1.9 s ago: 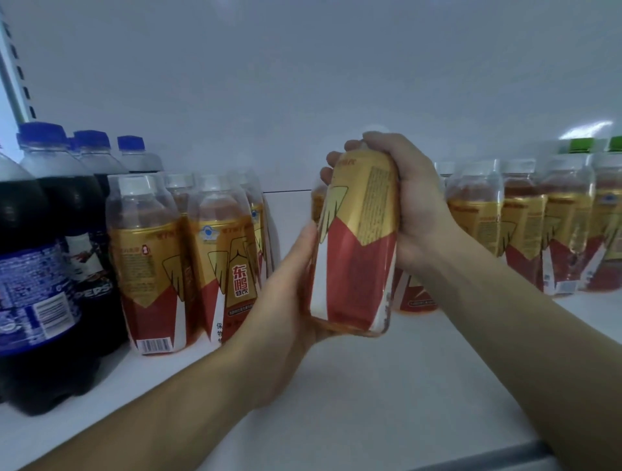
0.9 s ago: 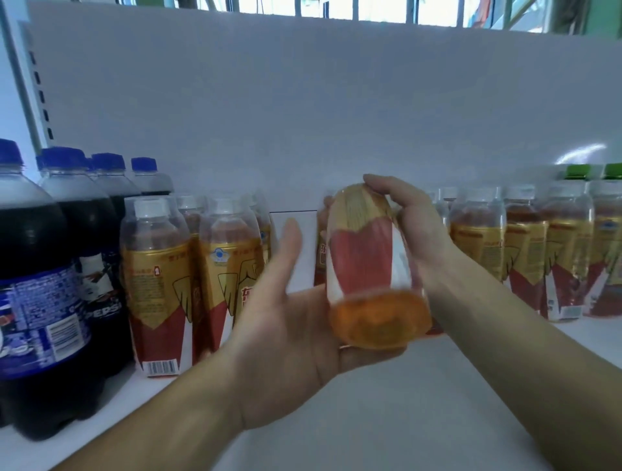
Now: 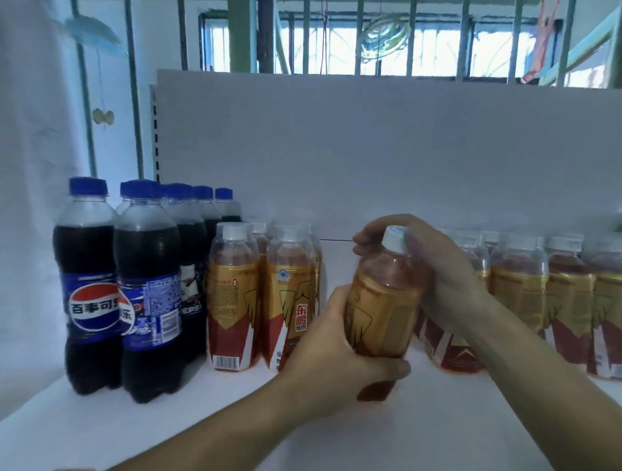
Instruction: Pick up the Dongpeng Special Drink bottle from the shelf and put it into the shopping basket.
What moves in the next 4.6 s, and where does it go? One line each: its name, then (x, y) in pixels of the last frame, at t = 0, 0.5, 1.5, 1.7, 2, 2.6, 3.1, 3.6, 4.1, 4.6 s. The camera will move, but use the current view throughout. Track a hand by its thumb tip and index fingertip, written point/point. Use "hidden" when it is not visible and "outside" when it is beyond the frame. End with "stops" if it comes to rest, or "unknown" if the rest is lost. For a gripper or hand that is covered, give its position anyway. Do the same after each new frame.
Dongpeng bottle with bare white cap: (383, 313) (228, 321) (228, 317) (224, 317) (218, 320) stops
Dongpeng bottle with clear cup lid: hidden (375, 276) (375, 277) (372, 277) (368, 281) (388, 285) (385, 285) (381, 282) (375, 280) (382, 286)
left hand: (411, 368)/(377, 288) (262, 375)/(224, 292) (252, 361)/(183, 259) (255, 360)/(173, 253) (283, 355)/(279, 271) (405, 318)/(353, 251) (410, 320)/(390, 294) (365, 277)/(388, 290) (356, 277)/(397, 293) (355, 278)/(403, 312)
right hand: (393, 231)/(365, 232) (341, 287)/(337, 273) (365, 237)/(377, 224) (366, 236)/(375, 220) (352, 247)/(369, 216) (366, 231)/(390, 212) (389, 208)/(370, 223) (383, 210)/(366, 233) (388, 209)/(362, 226) (398, 205)/(372, 220)

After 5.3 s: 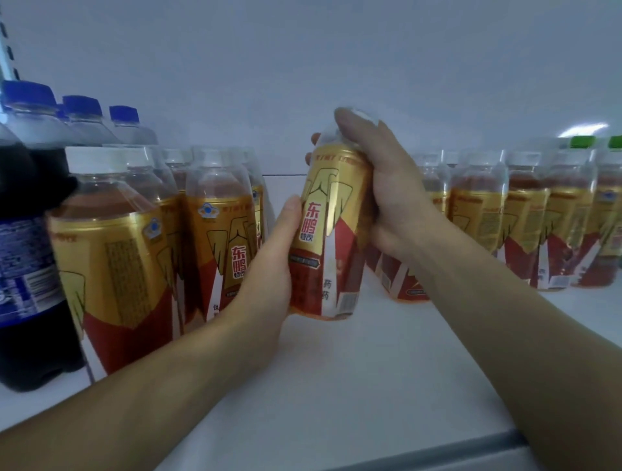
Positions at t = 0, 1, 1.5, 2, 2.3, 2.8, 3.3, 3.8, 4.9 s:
Dongpeng bottle with clear cup lid: (333, 221) (328, 222) (332, 224) (346, 212) (344, 214) (327, 178) (298, 241) (259, 268) (214, 259)
left hand: (294, 192)/(343, 212) (297, 199)/(358, 235) (309, 206)/(362, 232) (280, 178)/(377, 226) (395, 282)/(372, 242) (363, 263)/(322, 181) (302, 238)/(246, 114) (185, 240)/(164, 141) (429, 243)/(413, 210)
right hand: (335, 119)/(326, 126) (314, 128)/(321, 105) (320, 125)/(309, 151) (335, 125)/(315, 155) (329, 113)/(344, 63) (319, 174)/(329, 14) (266, 178)/(285, 153) (233, 284)/(267, 244) (401, 156)/(417, 128)

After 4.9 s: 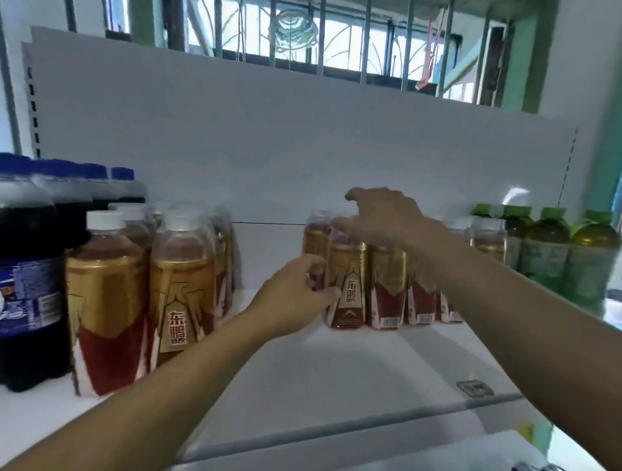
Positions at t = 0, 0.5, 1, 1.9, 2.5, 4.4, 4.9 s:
Dongpeng bottle with clear cup lid: (347, 277) (317, 275) (324, 278) (338, 281) (339, 281) (355, 271) (323, 263)
left hand: (342, 283)/(335, 259) (337, 291)/(318, 264) (349, 310)/(320, 272) (351, 318)/(339, 277) (360, 317)/(331, 266) (340, 252)/(372, 286) unknown
right hand: (329, 220)/(346, 199) (307, 214)/(308, 202) (309, 222)/(313, 231) (337, 228)/(322, 214) (327, 219)/(328, 219) (346, 202)/(336, 235) unknown

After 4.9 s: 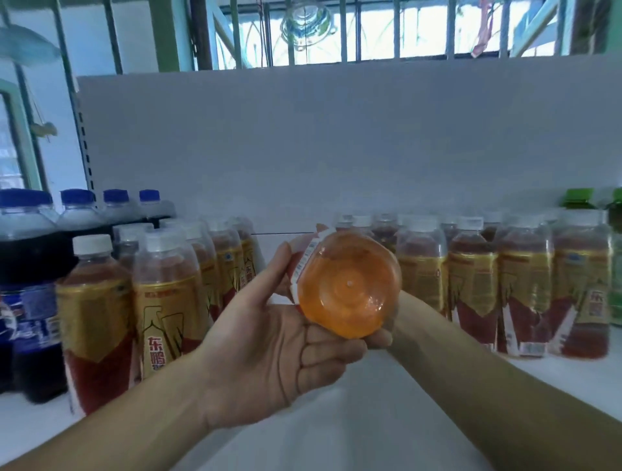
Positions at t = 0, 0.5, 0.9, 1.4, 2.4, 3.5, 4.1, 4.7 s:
Dongpeng bottle with clear cup lid: (318, 281) (293, 272) (275, 279) (272, 271) (268, 264) stops
Dongpeng bottle with bare white cap: hidden (354, 273) (354, 273) (354, 273) (354, 276) (328, 263) (335, 252) (328, 258)

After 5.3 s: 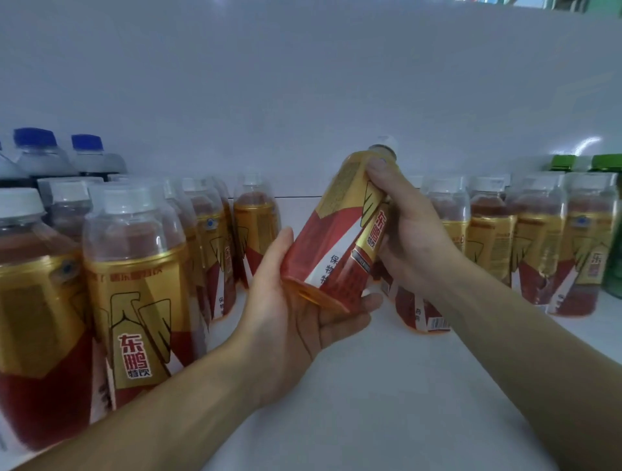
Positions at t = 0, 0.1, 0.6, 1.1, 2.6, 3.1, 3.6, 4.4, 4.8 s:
Dongpeng bottle with bare white cap: (345, 231) (349, 229) (351, 239) (333, 238) (340, 220) (339, 230) (354, 217) (361, 227) (351, 231)
left hand: (296, 224)/(359, 250) (303, 220)/(351, 236) (301, 237)/(343, 239) (318, 221)/(356, 242) (376, 301)/(350, 228) (351, 313)/(355, 249) (379, 258)/(341, 227) (342, 237)/(349, 239) (310, 225)/(358, 252)
right hand: (360, 164)/(344, 174) (354, 165)/(346, 175) (338, 175)/(346, 177) (324, 182)/(335, 175) (316, 245)/(316, 149) (330, 189)/(326, 162) (357, 155)/(368, 168) (351, 160)/(376, 169) (353, 156)/(369, 171)

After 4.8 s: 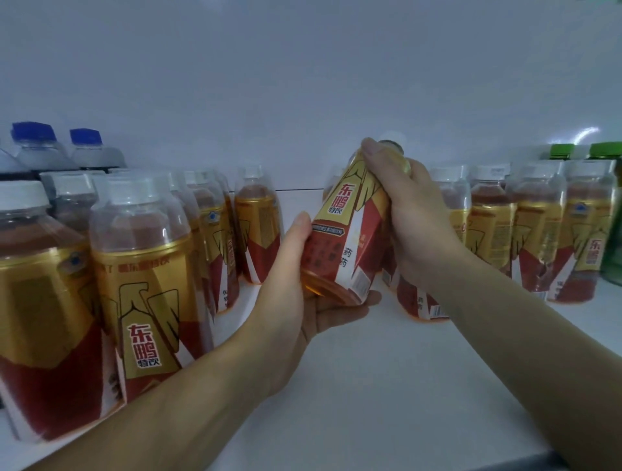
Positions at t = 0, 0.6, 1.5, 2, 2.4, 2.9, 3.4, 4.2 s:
Dongpeng bottle with bare white cap: (354, 221) (331, 255) (265, 231) stops
Dongpeng bottle with clear cup lid: hidden (380, 208) (380, 208) (345, 221) (339, 222) (346, 257) (355, 258) (375, 200)
left hand: (314, 215)/(362, 242) (353, 288)/(320, 230) (286, 262)/(232, 207) (301, 256)/(287, 216) (313, 260)/(289, 222) (368, 275)/(335, 237) (391, 322)/(340, 248) (360, 247)/(354, 218)
right hand: (356, 146)/(370, 161) (299, 217)/(328, 185) (255, 242)/(269, 219) (314, 175)/(329, 139) (308, 188)/(326, 162) (321, 155)/(333, 163) (337, 166)/(338, 171) (400, 113)/(365, 135)

